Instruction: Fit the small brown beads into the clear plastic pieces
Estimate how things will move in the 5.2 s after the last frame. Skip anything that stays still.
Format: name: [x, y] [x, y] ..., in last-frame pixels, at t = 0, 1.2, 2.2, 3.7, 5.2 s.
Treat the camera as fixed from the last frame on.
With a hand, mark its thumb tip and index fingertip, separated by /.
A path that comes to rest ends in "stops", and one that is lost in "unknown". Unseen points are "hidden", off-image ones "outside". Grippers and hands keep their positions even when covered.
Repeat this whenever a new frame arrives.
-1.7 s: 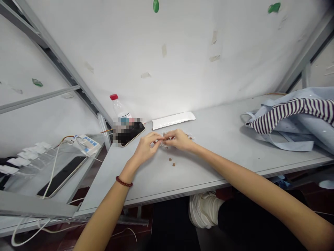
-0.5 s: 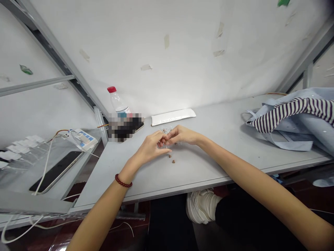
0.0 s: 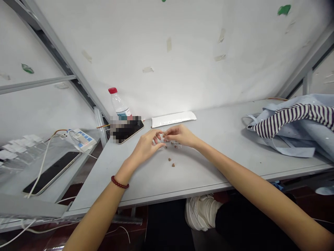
left hand: [165, 144]/[164, 136] [167, 158]/[169, 161] [164, 154]/[165, 155] [167, 141]/[163, 139] [163, 149]/[163, 148]
right hand: [166, 139]/[164, 140] [173, 127]/[167, 129] [169, 133]/[170, 134] [163, 135]/[168, 141] [170, 136]/[178, 139]

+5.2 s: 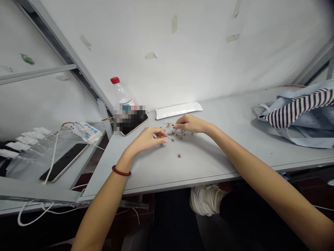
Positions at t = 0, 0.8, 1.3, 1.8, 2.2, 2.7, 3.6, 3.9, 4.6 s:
clear plastic piece: hidden hidden hidden [167, 118] [165, 132] [166, 131] hidden hidden hidden
left hand: [169, 140]/[168, 139] [171, 146]/[173, 148] [168, 139]/[171, 140] [161, 131]/[161, 132] [166, 129]/[164, 130] [168, 130]/[166, 131] [171, 128]/[171, 128] [172, 128]/[171, 128] [167, 131]/[166, 132]
right hand: [175, 127]/[184, 130] [175, 119]/[173, 122] [167, 124]/[163, 124] [172, 119]/[170, 119] [170, 132]/[168, 132] [167, 131]/[167, 133] [167, 132]/[168, 133] [167, 130]/[166, 132] [178, 122]/[176, 122]

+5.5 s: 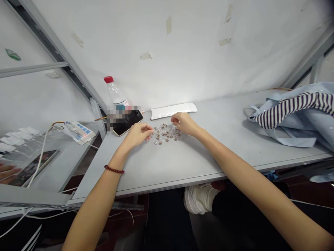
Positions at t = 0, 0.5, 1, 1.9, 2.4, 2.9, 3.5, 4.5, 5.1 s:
left hand: [155, 131]/[153, 133] [155, 131]/[155, 132] [162, 148]/[159, 147] [161, 126]/[160, 127] [159, 128]/[156, 132] [161, 129]/[157, 134] [159, 139]/[158, 141] [138, 120]/[139, 119] [154, 134]/[151, 137]
right hand: [177, 122]/[172, 123] [165, 128]/[160, 128] [172, 124]/[164, 122] [159, 127]/[159, 133] [162, 129]/[163, 131] [164, 131]/[164, 132] [164, 135]/[165, 135] [165, 133]/[164, 135] [154, 142]/[149, 138]

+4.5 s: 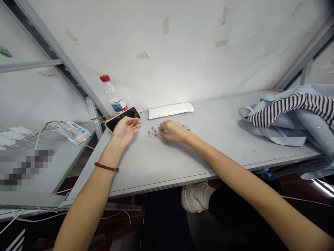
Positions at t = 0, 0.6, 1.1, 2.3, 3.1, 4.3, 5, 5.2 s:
left hand: [134, 119]/[136, 118] [151, 134]/[148, 136] [148, 127]/[144, 132] [143, 124]/[140, 125] [154, 131]/[144, 136] [142, 125]/[141, 126] [148, 127]/[146, 128] [150, 127]/[148, 131]
right hand: [162, 133]/[161, 134] [151, 141]/[146, 138] [151, 143]/[152, 145] [157, 134]/[158, 136] [154, 132]/[149, 130] [156, 137]/[158, 138] [161, 130]/[160, 133] [159, 130]/[158, 133]

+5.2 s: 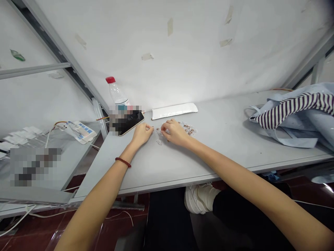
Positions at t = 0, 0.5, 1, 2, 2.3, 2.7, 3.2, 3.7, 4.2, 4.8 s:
left hand: [154, 128]/[152, 131] [163, 124]/[164, 123] [160, 123]/[156, 128] [153, 127]/[152, 133] [158, 129]/[159, 128] [159, 128]/[158, 125] [158, 128]/[159, 128] [149, 122]/[150, 124] [158, 123]/[159, 128] [161, 125]/[156, 131]
right hand: [163, 131]/[162, 134] [160, 122]/[161, 130] [157, 122]/[162, 132] [151, 146]/[153, 146] [158, 138]/[157, 138] [163, 135]/[161, 136] [161, 137]/[160, 136] [171, 122]/[166, 120] [164, 125]/[163, 126] [164, 125]/[160, 128]

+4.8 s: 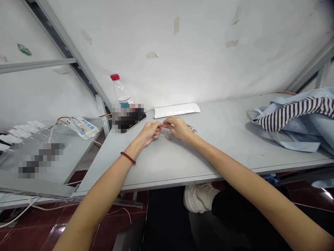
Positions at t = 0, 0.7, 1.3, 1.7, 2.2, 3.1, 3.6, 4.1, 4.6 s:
left hand: [164, 124]/[158, 129] [161, 124]/[156, 129] [161, 124]/[157, 129] [160, 124]/[157, 129] [160, 116]/[159, 128] [169, 136]/[170, 142] [167, 125]/[161, 132] [166, 132]/[163, 136] [173, 137]/[173, 144]
right hand: [166, 124]/[162, 127] [162, 125]/[161, 127] [167, 155]/[168, 151] [160, 159]/[158, 160] [162, 126]/[160, 132] [174, 133]/[172, 133] [170, 133]/[170, 134] [181, 129]/[181, 129] [182, 136]/[179, 139]

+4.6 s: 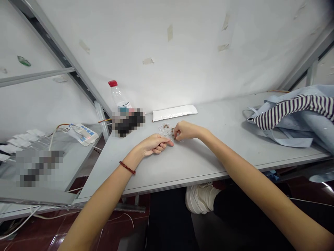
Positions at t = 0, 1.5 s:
right hand: [180, 138]/[178, 141] [177, 133]/[174, 134]

